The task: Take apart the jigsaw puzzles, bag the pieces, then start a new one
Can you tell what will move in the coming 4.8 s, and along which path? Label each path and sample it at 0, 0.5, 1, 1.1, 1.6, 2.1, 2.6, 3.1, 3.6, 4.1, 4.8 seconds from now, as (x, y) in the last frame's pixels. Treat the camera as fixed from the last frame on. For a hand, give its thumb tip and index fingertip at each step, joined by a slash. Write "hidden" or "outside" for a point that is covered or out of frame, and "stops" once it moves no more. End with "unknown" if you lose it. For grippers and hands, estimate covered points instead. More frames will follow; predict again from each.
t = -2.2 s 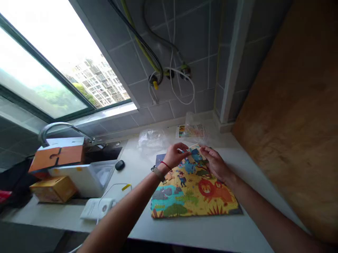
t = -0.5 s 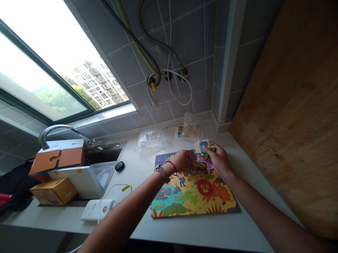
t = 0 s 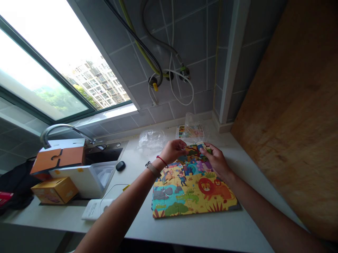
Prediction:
stack of jigsaw pieces: (196, 150) (197, 151) (197, 151) (196, 151) (195, 153) (195, 156) (194, 156) (194, 154) (195, 158) stops
left hand: (189, 153)/(186, 148) (187, 155)/(188, 145) (186, 154)/(185, 146) (186, 154)/(185, 147) (184, 156)/(183, 150) (187, 159)/(183, 151) (191, 155)/(186, 149) (192, 151)/(189, 148) (189, 149)/(193, 150) (189, 149)/(195, 146) (191, 151)/(193, 149)
right hand: (200, 148)/(200, 144) (197, 150)/(197, 146) (198, 150)/(198, 146) (198, 150)/(198, 147) (197, 151)/(197, 147) (197, 152)/(195, 149) (195, 153)/(193, 150) (192, 157)/(192, 147) (191, 163)/(189, 151) stops

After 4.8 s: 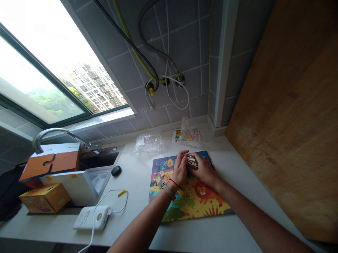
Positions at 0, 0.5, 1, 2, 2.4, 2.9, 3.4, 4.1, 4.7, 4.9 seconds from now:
stack of jigsaw pieces: (192, 162) (193, 161) (194, 162) (193, 162) (194, 163) (195, 162) (197, 149) (183, 135) (210, 142) (214, 143)
left hand: (187, 154)/(189, 152) (187, 153)/(189, 152) (192, 154)/(189, 151) (195, 182)/(193, 152) (193, 175)/(194, 156) (193, 170)/(197, 157) (181, 173)/(178, 156) (151, 197)/(153, 191) (152, 198)/(154, 192) (153, 199)/(154, 193)
right hand: (188, 167)/(186, 157) (189, 167)/(186, 159) (191, 165)/(189, 159) (186, 167)/(186, 158) (184, 168)/(186, 160) (186, 166)/(188, 160) (198, 151)/(198, 149) (183, 137)/(188, 135) (209, 141)/(219, 141) (211, 140)/(224, 140)

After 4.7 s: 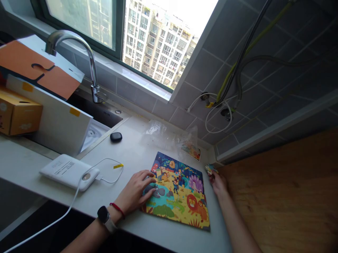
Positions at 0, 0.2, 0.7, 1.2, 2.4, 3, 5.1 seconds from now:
stack of jigsaw pieces: hidden hidden hidden hidden (164, 172) (164, 172) (174, 181)
left hand: (153, 188)/(156, 184) (153, 189)/(156, 184) (155, 206)/(160, 181) (155, 205)/(159, 183) (155, 204)/(157, 187) (157, 205)/(160, 183) (158, 205)/(159, 185)
right hand: (210, 168)/(216, 172) (211, 168)/(218, 174) (216, 173)/(220, 175) (182, 184)/(181, 178) (163, 181)/(165, 168) (166, 174)/(170, 175) (173, 191)/(174, 185)

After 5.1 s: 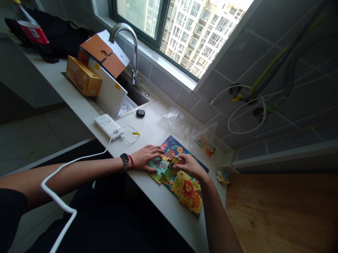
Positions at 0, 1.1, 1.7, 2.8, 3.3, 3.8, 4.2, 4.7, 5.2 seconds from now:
stack of jigsaw pieces: (176, 161) (176, 157) (177, 159) (179, 160) (171, 163) (174, 160) (167, 162) (181, 158) (164, 170)
left hand: (157, 173)/(163, 159) (155, 181)/(168, 156) (153, 178)/(167, 165) (154, 177)/(165, 168) (154, 182)/(162, 169) (154, 181)/(167, 159) (156, 179)/(168, 155) stops
right hand: (172, 167)/(175, 164) (175, 158)/(177, 156) (178, 161)/(177, 156) (177, 164)/(174, 158) (168, 165)/(168, 158) (172, 161)/(172, 158) (166, 165)/(168, 158) (178, 160)/(180, 155) (162, 176)/(163, 164)

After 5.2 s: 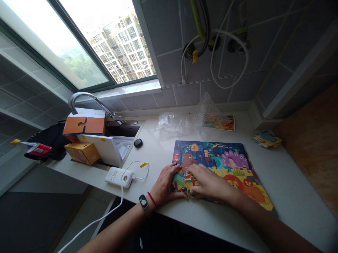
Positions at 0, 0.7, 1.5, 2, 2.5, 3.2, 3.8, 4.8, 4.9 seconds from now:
stack of jigsaw pieces: (190, 183) (210, 161) (227, 151) (230, 152) (226, 153) (217, 155) (232, 145) (235, 144) (234, 143)
yellow lion jigsaw puzzle: (236, 188) (236, 188) (236, 188) (236, 188) (236, 188) (236, 188) (236, 188) (213, 165) (205, 156)
left hand: (187, 199)/(180, 166) (187, 201)/(183, 173) (172, 189)/(177, 171) (176, 189)/(178, 170) (209, 149)/(200, 153) (215, 155)/(210, 156) (224, 167)/(223, 159) (231, 189)/(238, 176) (220, 172)/(226, 163)
right hand: (192, 192)/(185, 176) (211, 164)/(209, 152) (229, 151)/(229, 142) (228, 152)/(229, 145) (228, 154)/(228, 144) (217, 159)/(220, 151) (236, 145)/(238, 141) (237, 144)/(240, 140) (238, 144)/(241, 140)

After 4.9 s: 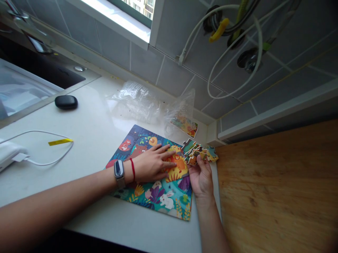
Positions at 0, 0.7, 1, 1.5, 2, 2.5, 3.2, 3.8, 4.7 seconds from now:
stack of jigsaw pieces: (194, 152) (190, 155) (188, 155) (184, 157) (184, 156) (184, 157) (179, 158) (184, 158) (176, 164)
yellow lion jigsaw puzzle: (173, 167) (169, 160) (167, 160) (165, 155) (164, 150) (166, 151) hidden hidden hidden
left hand: (168, 175)/(177, 167) (168, 173)/(175, 148) (164, 168)/(174, 154) (165, 155)/(172, 155) (168, 153)/(171, 149) (166, 152)/(171, 148) (169, 162)/(183, 145) (172, 154)/(178, 147) (175, 181)/(183, 154)
right hand: (197, 155)/(199, 150) (194, 154)/(195, 150) (193, 155)/(194, 150) (186, 158)/(188, 152) (184, 159)/(187, 152) (185, 159)/(190, 153) (179, 162)/(182, 154) (186, 158)/(188, 153) (184, 159)/(179, 154)

